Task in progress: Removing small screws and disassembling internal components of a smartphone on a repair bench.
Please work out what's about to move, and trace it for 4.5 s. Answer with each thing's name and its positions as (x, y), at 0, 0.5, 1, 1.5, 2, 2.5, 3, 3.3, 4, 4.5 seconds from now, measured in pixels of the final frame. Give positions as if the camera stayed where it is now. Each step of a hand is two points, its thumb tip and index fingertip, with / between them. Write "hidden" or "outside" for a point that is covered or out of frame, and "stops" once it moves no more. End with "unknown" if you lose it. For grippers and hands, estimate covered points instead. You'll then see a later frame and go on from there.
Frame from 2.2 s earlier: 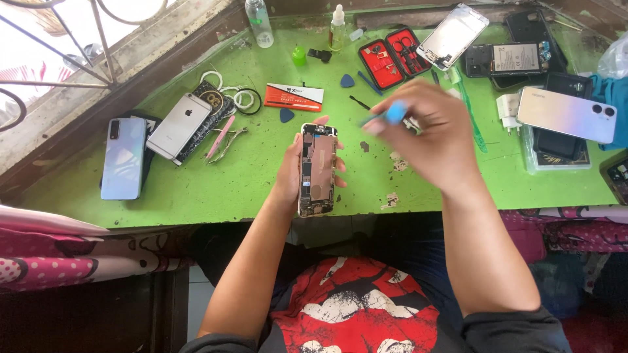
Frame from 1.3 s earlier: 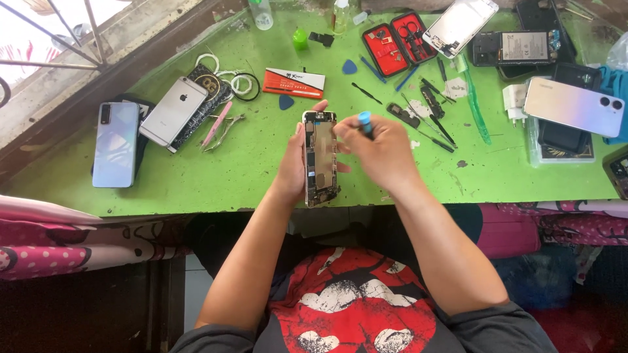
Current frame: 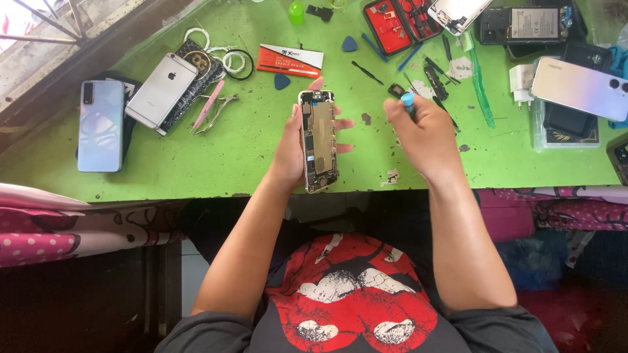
opened smartphone housing with exposed internals: (319, 141) (318, 132) (342, 123) (364, 115) (354, 115) stops
blue precision screwdriver: (408, 104) (431, 105) (419, 121) (459, 108) (456, 112) (459, 110) (447, 84) (433, 96) (421, 104) (417, 102)
left hand: (298, 105)/(320, 82) (302, 92)/(310, 91) (359, 140)/(351, 87) (376, 131)/(381, 93) (389, 60)/(386, 44) (388, 53)/(389, 34) (376, 98)/(370, 94) (361, 113)/(354, 113) stops
right hand: (393, 104)/(391, 120) (459, 86)/(423, 97) (427, 127)/(420, 120) (462, 114)/(461, 105) (459, 115)/(464, 96) (449, 115)/(472, 90) (426, 92)/(505, 70) (409, 103)/(493, 85) (392, 111)/(473, 90) (389, 111)/(465, 87)

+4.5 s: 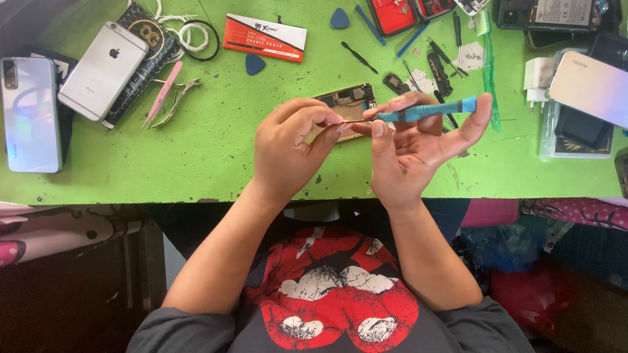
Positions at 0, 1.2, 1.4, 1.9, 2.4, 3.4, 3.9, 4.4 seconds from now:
opened smartphone housing with exposed internals: (338, 112) (332, 117) (333, 118) (334, 127) (339, 151) stops
blue precision screwdriver: (417, 113) (428, 102) (440, 101) (447, 97) (442, 85) (433, 93) (434, 92) (428, 91)
left hand: (342, 120)/(337, 121) (340, 131)/(322, 90) (340, 140)/(321, 95) (339, 132)/(330, 104) (344, 150)/(343, 117) (339, 150)/(336, 96) (339, 152)/(338, 97) (336, 145)/(331, 103)
right hand: (383, 118)/(479, 101) (404, 110)/(494, 89) (417, 104)/(505, 90) (425, 102)/(507, 89) (412, 97)/(500, 76) (407, 100)/(490, 83) (409, 100)/(490, 81) (406, 100)/(485, 80)

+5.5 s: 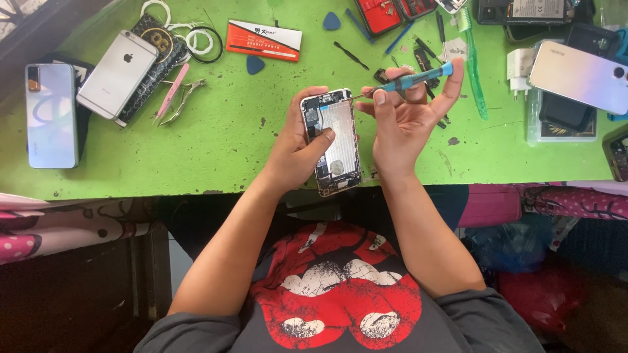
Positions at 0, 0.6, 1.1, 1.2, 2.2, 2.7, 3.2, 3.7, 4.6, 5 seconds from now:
blue precision screwdriver: (407, 80) (397, 78) (395, 75) (394, 75) (388, 73) (389, 80) (381, 90) (380, 96) (369, 101) (369, 102)
left hand: (331, 133)/(325, 94) (332, 135)/(328, 95) (333, 133)/(327, 86) (332, 133)/(327, 86) (334, 132)/(327, 84) (333, 134)/(328, 83) (333, 134)/(326, 80) (333, 134)/(328, 80) (328, 135)/(323, 78) (328, 133)/(321, 76)
right hand: (385, 91)/(458, 68) (372, 90)/(444, 62) (367, 86)/(444, 58) (365, 86)/(443, 58) (362, 84)/(436, 51) (359, 91)/(439, 67) (383, 99)/(423, 81) (366, 98)/(395, 78) (369, 93)/(409, 115) (371, 91)/(411, 119)

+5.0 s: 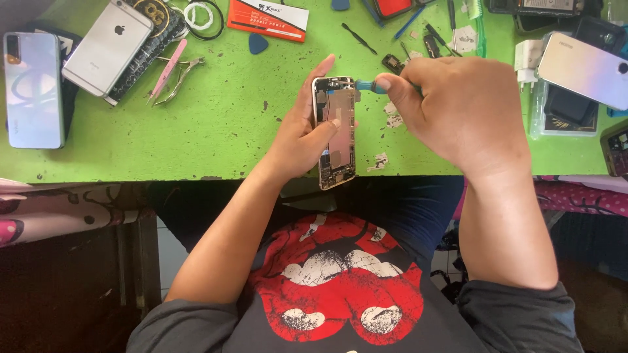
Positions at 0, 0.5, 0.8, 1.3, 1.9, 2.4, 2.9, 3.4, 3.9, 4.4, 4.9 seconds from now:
opened smartphone housing with exposed internals: (335, 132) (333, 133) (333, 132) (333, 133) (333, 135) (335, 138) (333, 138) (333, 137) (339, 131) (360, 103) (345, 105)
blue precision screwdriver: (381, 87) (389, 81) (385, 84) (386, 83) (388, 87) (387, 89) (384, 89) (383, 89) (431, 91) (447, 96) (440, 95)
left hand: (335, 120)/(331, 59) (333, 121)/(332, 59) (333, 120)/(329, 58) (333, 121)/(330, 58) (333, 123)/(330, 59) (336, 127)/(330, 60) (324, 126)/(323, 68) (329, 128)/(328, 64) (334, 126)/(326, 63) (380, 96)/(372, 39) (362, 76)/(360, 50)
right hand: (383, 76)/(423, 106) (390, 89)/(403, 72) (375, 83)/(406, 84) (377, 90)/(400, 80) (376, 95)/(391, 80) (371, 99)/(383, 80) (381, 100)/(386, 83) (376, 101)/(384, 82) (417, 102)/(433, 84) (449, 98)/(452, 87) (440, 99)/(485, 62)

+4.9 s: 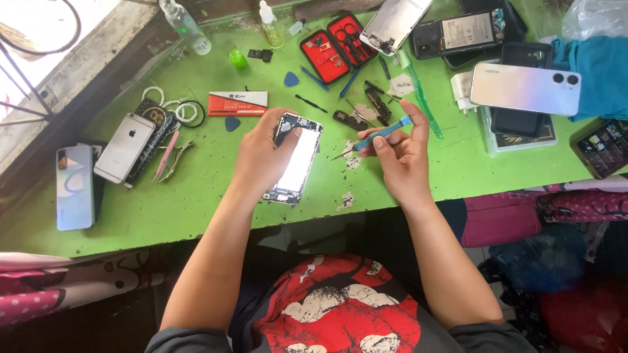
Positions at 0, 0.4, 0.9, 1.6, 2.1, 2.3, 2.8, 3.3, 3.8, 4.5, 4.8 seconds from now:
opened smartphone housing with exposed internals: (292, 159) (291, 174) (285, 179) (275, 181) (275, 184) (274, 183) (274, 187) stops
blue precision screwdriver: (377, 136) (360, 156) (326, 153) (308, 149) (299, 137) (292, 135) (290, 142) (296, 146) (291, 146) (295, 145) (296, 144)
left hand: (299, 135)/(297, 115) (290, 150)/(290, 133) (283, 152)/(283, 137) (274, 151)/(276, 136) (260, 146)/(276, 130) (250, 146)/(266, 120) (253, 150)/(264, 119) (262, 150)/(270, 120) stops
right hand: (378, 139)/(405, 103) (357, 153)/(377, 149) (319, 157)/(331, 154) (304, 150)/(312, 146) (305, 136)/(309, 130) (291, 122)/(316, 134) (285, 146)/(309, 140) (297, 156)/(302, 139) (289, 155)/(291, 141) (284, 149)/(300, 137) (291, 153)/(296, 135)

